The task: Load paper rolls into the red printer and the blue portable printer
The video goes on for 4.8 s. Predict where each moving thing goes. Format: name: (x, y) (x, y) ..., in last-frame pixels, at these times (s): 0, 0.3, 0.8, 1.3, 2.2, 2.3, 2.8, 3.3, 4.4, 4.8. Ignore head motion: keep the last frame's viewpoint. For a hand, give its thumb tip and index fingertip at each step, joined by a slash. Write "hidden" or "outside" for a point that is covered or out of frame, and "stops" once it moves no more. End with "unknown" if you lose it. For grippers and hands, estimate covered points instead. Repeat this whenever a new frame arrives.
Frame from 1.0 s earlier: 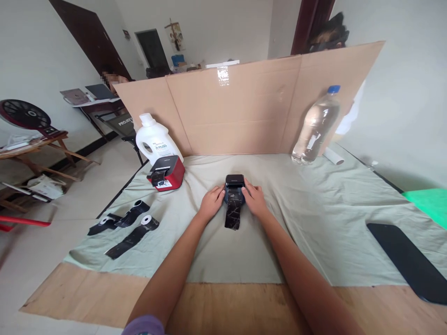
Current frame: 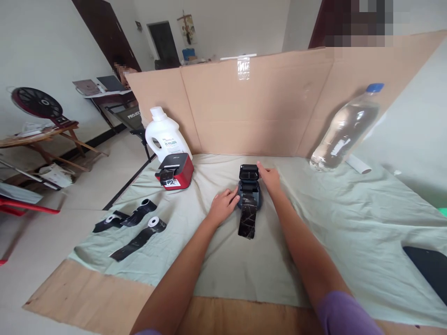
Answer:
black paper roll with white core: (249, 188) (249, 188) (248, 185) (246, 176) (230, 180) (229, 179) (222, 182) (171, 195) (171, 201) (171, 201)
black paper roll with white core: (156, 224) (156, 224) (156, 224) (156, 224) (156, 224) (156, 224) (156, 224) (156, 224) (227, 192) (248, 183)
left hand: (237, 195)/(239, 188) (237, 195)/(239, 187) (237, 195)/(239, 187) (233, 187)/(236, 181) (229, 185)/(229, 174) (228, 184)/(229, 176) (227, 184)/(222, 177) (229, 179)/(222, 160) (217, 174)/(218, 166) (246, 201)/(242, 189)
right hand: (257, 161)/(259, 175) (255, 169)/(256, 177) (249, 188)/(247, 182) (251, 181)/(249, 181) (237, 182)/(228, 179) (236, 184)/(227, 179) (226, 190)/(224, 187) (173, 201)/(164, 192) unknown

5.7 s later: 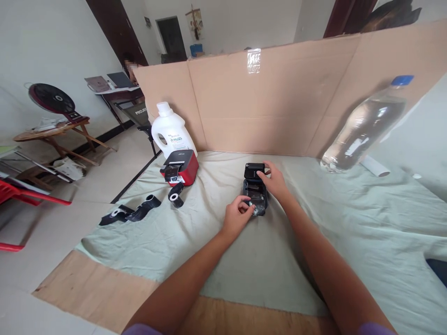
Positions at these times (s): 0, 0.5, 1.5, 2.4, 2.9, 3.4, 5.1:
blue portable printer: (255, 191) (254, 194) (254, 195) (254, 195) (253, 198) (356, 186) (367, 193)
left hand: (254, 204)/(251, 201) (254, 207)/(253, 207) (238, 198)/(247, 188) (239, 197)/(247, 186) (249, 214)/(246, 187) (350, 206)/(338, 173) (172, 163)/(175, 159)
right hand: (259, 172)/(261, 163) (257, 185)/(253, 180) (259, 186)/(257, 177) (261, 187)/(258, 179) (264, 184)/(262, 179) (399, 174)/(356, 170) (186, 175)/(198, 154)

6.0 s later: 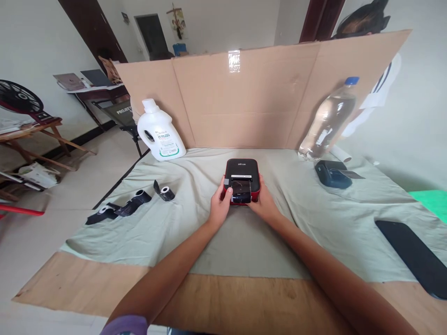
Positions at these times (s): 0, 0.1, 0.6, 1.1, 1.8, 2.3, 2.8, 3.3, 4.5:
black paper roll with white core: (166, 193) (166, 193) (166, 193) (166, 193) (166, 193) (166, 193) (166, 193) (166, 193) (224, 198)
black paper roll with white core: hidden hidden hidden hidden (241, 176) (242, 181) (233, 170) (164, 155) (172, 171)
left hand: (230, 188)/(226, 176) (230, 188)/(227, 176) (231, 192)/(227, 180) (230, 191)/(226, 186) (230, 192)/(228, 184) stops
right hand: (244, 199)/(254, 172) (243, 198)/(252, 173) (243, 201)/(260, 174) (244, 201)/(254, 178) (257, 195)/(257, 172) (241, 181)/(238, 181) (233, 167)/(235, 168) (168, 159)/(169, 154) (229, 201)/(217, 199)

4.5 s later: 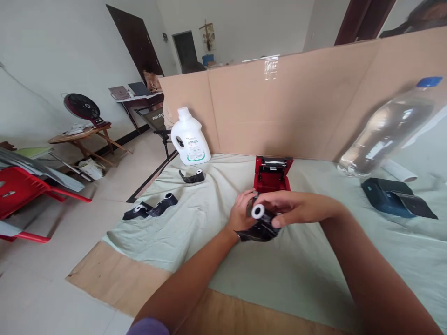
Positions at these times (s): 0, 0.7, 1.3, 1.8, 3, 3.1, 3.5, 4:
red printer with black lid: (272, 184) (272, 184) (276, 192) (276, 195) (272, 194) stops
black paper roll with white core: (263, 218) (271, 189) (273, 192) hidden hidden hidden hidden hidden
black paper roll with white core: (196, 176) (196, 176) (196, 176) (196, 176) (196, 176) (199, 175) (197, 179) (172, 208)
left hand: (261, 208)/(257, 194) (261, 210)/(269, 205) (257, 208)/(267, 206) (254, 208)/(265, 206) (210, 176)/(205, 167) (204, 176)/(200, 169) (200, 181)/(198, 175) (177, 211)/(174, 204)
right hand: (268, 223)/(252, 216) (272, 187)/(268, 183) (290, 158)/(287, 161) (293, 179)/(289, 174) (289, 192)/(289, 178) stops

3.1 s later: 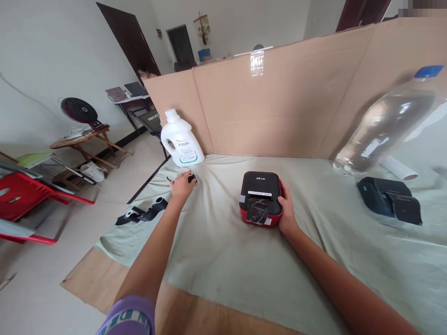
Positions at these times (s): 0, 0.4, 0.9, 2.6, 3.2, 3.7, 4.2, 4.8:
blue portable printer: (386, 199) (386, 199) (386, 199) (386, 199) (386, 199) (376, 195) (262, 198) (261, 202)
red printer with black lid: (261, 199) (260, 200) (260, 200) (185, 172) stops
black paper roll with white core: (190, 179) (188, 183) (162, 214) (165, 216) stops
left hand: (195, 180)/(191, 172) (190, 185)/(188, 179) (166, 217)/(164, 210) (171, 168)/(174, 169) (248, 240)/(250, 226) (264, 264)/(265, 237) stops
right hand: (278, 196)/(279, 180) (278, 196)/(277, 180) (277, 195)/(277, 180) (182, 182)/(190, 166) (391, 222)/(415, 219) (358, 196)/(396, 198) (252, 204)/(272, 194) (251, 211)/(273, 194)

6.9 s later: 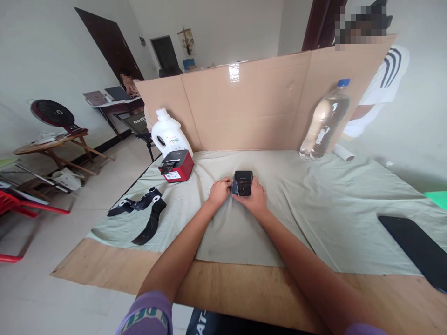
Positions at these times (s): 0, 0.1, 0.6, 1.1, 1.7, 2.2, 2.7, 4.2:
black paper roll with white core: hidden hidden hidden hidden hidden (243, 179) (243, 177) (204, 184)
left hand: (227, 186)/(234, 186) (227, 187)/(234, 187) (227, 186)/(235, 183) (229, 184)/(236, 176) (228, 177)/(234, 168) (235, 169)/(237, 162) (243, 179)/(247, 178) (202, 176)/(204, 180)
right hand: (234, 194)/(252, 176) (234, 194)/(252, 176) (235, 194)/(251, 177) (235, 194)/(251, 176) (235, 194)/(251, 176) (235, 195)/(251, 176) (236, 194)/(252, 175) (238, 174)/(237, 168)

